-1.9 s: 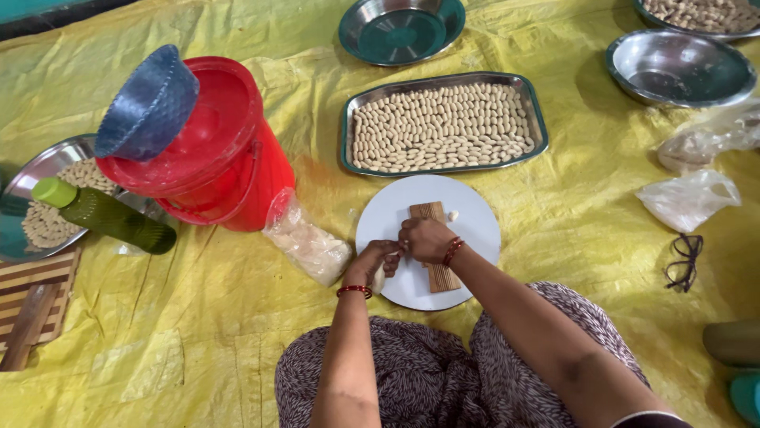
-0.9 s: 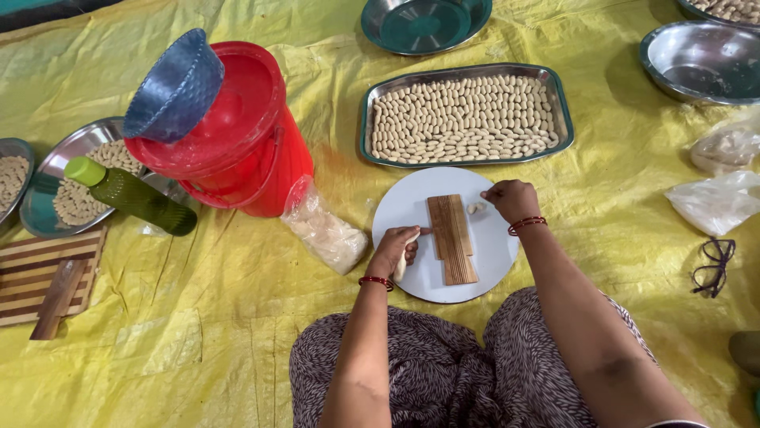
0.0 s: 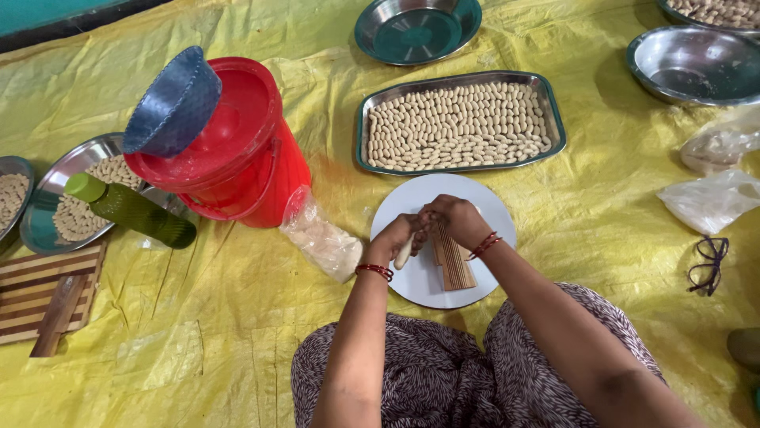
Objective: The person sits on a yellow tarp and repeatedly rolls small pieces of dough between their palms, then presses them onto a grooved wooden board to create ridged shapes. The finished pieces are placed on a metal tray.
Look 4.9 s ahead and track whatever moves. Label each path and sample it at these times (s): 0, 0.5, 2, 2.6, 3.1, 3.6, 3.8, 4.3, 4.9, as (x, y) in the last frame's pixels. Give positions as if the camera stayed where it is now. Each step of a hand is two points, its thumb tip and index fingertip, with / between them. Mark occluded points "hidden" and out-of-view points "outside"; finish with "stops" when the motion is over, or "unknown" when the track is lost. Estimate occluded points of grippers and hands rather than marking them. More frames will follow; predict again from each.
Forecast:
left hand: (434, 207)/(429, 227) (433, 217)/(426, 232) (432, 211)/(429, 233) (440, 206)/(441, 221) (436, 214)/(429, 226) (422, 204)/(426, 220) (424, 203)/(428, 202) (437, 212)/(439, 228) (439, 215)/(434, 231)
right hand: (433, 217)/(421, 209) (428, 226)/(427, 223) (428, 232)/(420, 218) (436, 216)/(430, 205) (433, 220)/(431, 219) (480, 199)/(480, 191) (478, 197)/(475, 193) (435, 224)/(426, 216) (436, 222)/(436, 220)

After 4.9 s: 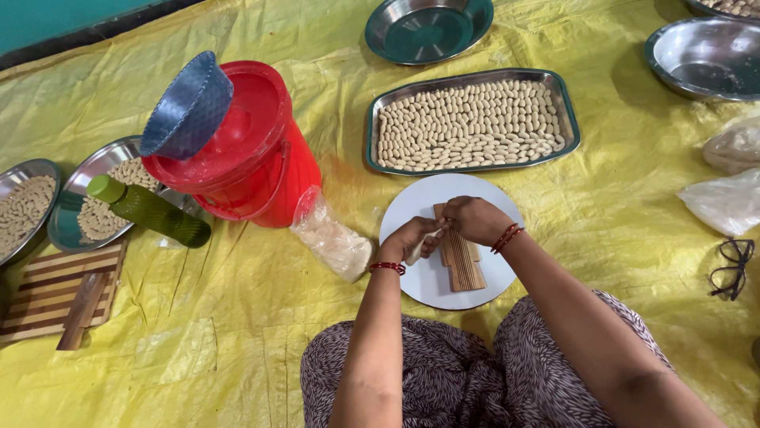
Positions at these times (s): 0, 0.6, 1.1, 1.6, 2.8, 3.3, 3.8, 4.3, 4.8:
long strip of dough: (414, 253) (406, 241) (419, 237) (421, 242) (403, 234) (418, 233) (427, 235) (408, 245) (424, 228)
left hand: (449, 215)/(445, 231) (426, 202)/(427, 220) (432, 194)/(442, 212) (448, 199)/(446, 223) (426, 191)/(428, 207) (421, 187)/(445, 200) (456, 203)/(455, 221) (445, 216)/(437, 231) (433, 185)/(437, 202)
right hand: (446, 223)/(447, 220) (491, 186)/(497, 188) (483, 193)/(486, 183) (445, 227)/(446, 214) (492, 199)/(491, 203) (468, 213)/(460, 200) (450, 211)/(450, 204) (444, 222)/(440, 215) (487, 188)/(485, 194)

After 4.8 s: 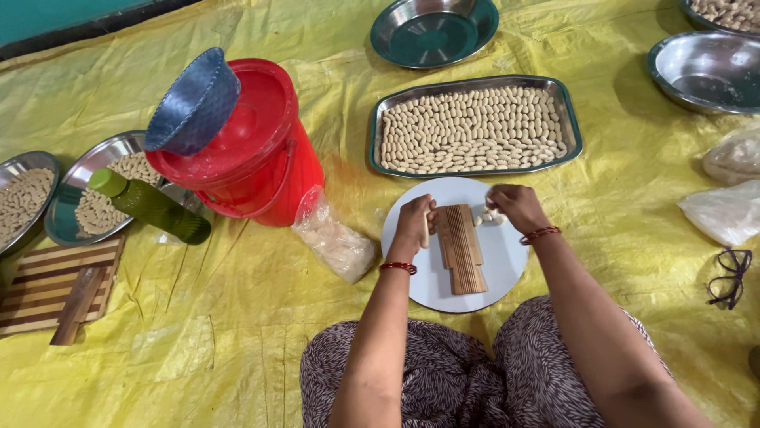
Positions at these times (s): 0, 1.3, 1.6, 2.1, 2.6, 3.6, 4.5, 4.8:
long strip of dough: (425, 231) (424, 240) (413, 248) (433, 242) (431, 238) (393, 237) stops
left hand: (435, 188)/(439, 205) (456, 212)/(446, 228) (448, 219)/(438, 238) (461, 212)/(458, 226) (455, 206)/(455, 220) (412, 188)/(457, 166) (403, 206)/(450, 186) (403, 205)/(444, 181)
right hand: (488, 192)/(486, 199) (454, 220)/(448, 207) (447, 226)/(443, 221) (463, 206)/(452, 213) (453, 217)/(449, 204) (413, 205)/(426, 159) (399, 235)/(408, 178) (395, 246)/(397, 185)

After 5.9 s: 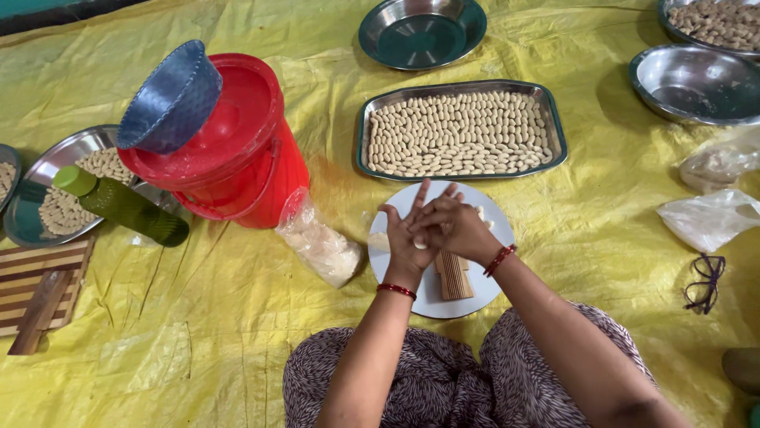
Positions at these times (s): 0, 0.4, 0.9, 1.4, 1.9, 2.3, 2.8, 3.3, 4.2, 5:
small dough piece: (420, 244) (451, 215) (446, 232) (446, 225) (447, 218) (446, 215) (444, 199) stops
left hand: (375, 203)/(428, 179) (444, 215)/(437, 214) (449, 272)/(431, 217) (454, 278)/(434, 219) (457, 277)/(435, 218) (457, 277)/(435, 219) (456, 276)/(433, 221) (438, 205)/(455, 202) (398, 210)/(438, 185) (412, 202)/(443, 216)
right hand: (423, 238)/(417, 223) (444, 219)/(447, 210) (442, 237)/(448, 222) (441, 223)/(447, 204) (445, 227)/(443, 212) (438, 225)/(433, 210) (468, 201)/(467, 194) (448, 237)/(447, 203) (387, 262)/(382, 199) (390, 260)/(380, 205)

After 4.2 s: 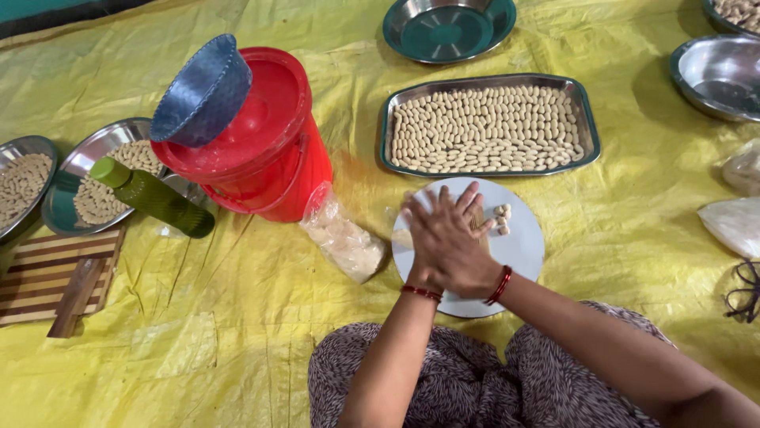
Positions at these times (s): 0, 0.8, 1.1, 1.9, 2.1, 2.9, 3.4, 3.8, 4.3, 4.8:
small dough piece: hidden hidden (438, 240) (466, 237) (465, 238) (466, 219) (462, 205) stops
left hand: (421, 206)/(461, 181) (435, 198)/(467, 213) (396, 199)/(452, 181) (458, 251)/(441, 217) (457, 253)/(441, 218) (452, 252)/(445, 216) (452, 259)/(446, 228) (470, 235)/(461, 226) (453, 191)/(489, 188) (431, 200)/(467, 178)
right hand: (410, 258)/(406, 195) (413, 256)/(403, 200) (449, 234)/(438, 221) (463, 239)/(465, 233) (463, 241)/(464, 226) (460, 211)/(472, 186) (482, 197)/(488, 186) (507, 207)/(502, 200) (434, 231)/(420, 184) (417, 236)/(417, 183)

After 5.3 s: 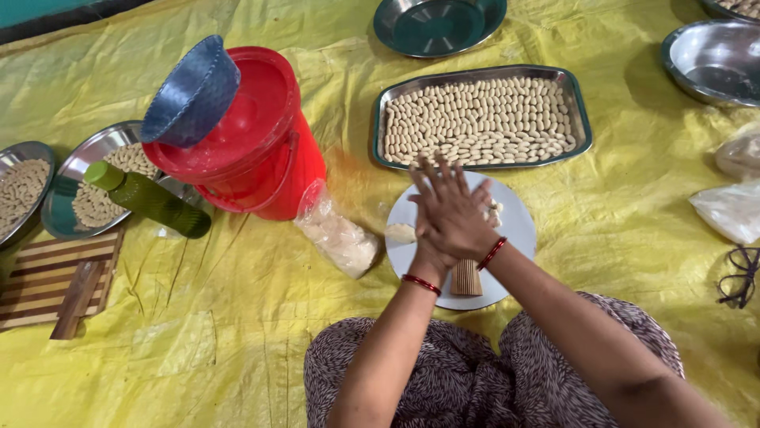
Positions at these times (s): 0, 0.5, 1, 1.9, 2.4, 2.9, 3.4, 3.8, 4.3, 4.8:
small dough piece: hidden hidden (440, 236) (464, 224) (460, 230) (463, 221) (469, 207) (468, 202) (468, 202) hidden
left hand: (414, 195)/(462, 174) (418, 214)/(468, 185) (402, 195)/(452, 183) (451, 259)/(441, 221) (456, 259)/(437, 219) (460, 264)/(439, 220) (465, 268)/(441, 225) (459, 262)/(440, 222) (463, 219)/(456, 215) (426, 191)/(456, 184)
right hand: (407, 228)/(412, 170) (399, 250)/(393, 186) (438, 210)/(420, 185) (454, 232)/(463, 221) (455, 232)/(460, 212) (460, 214)/(466, 194) (469, 207)/(479, 190) (502, 204)/(487, 190) (490, 204)/(487, 195) (447, 220)/(447, 209)

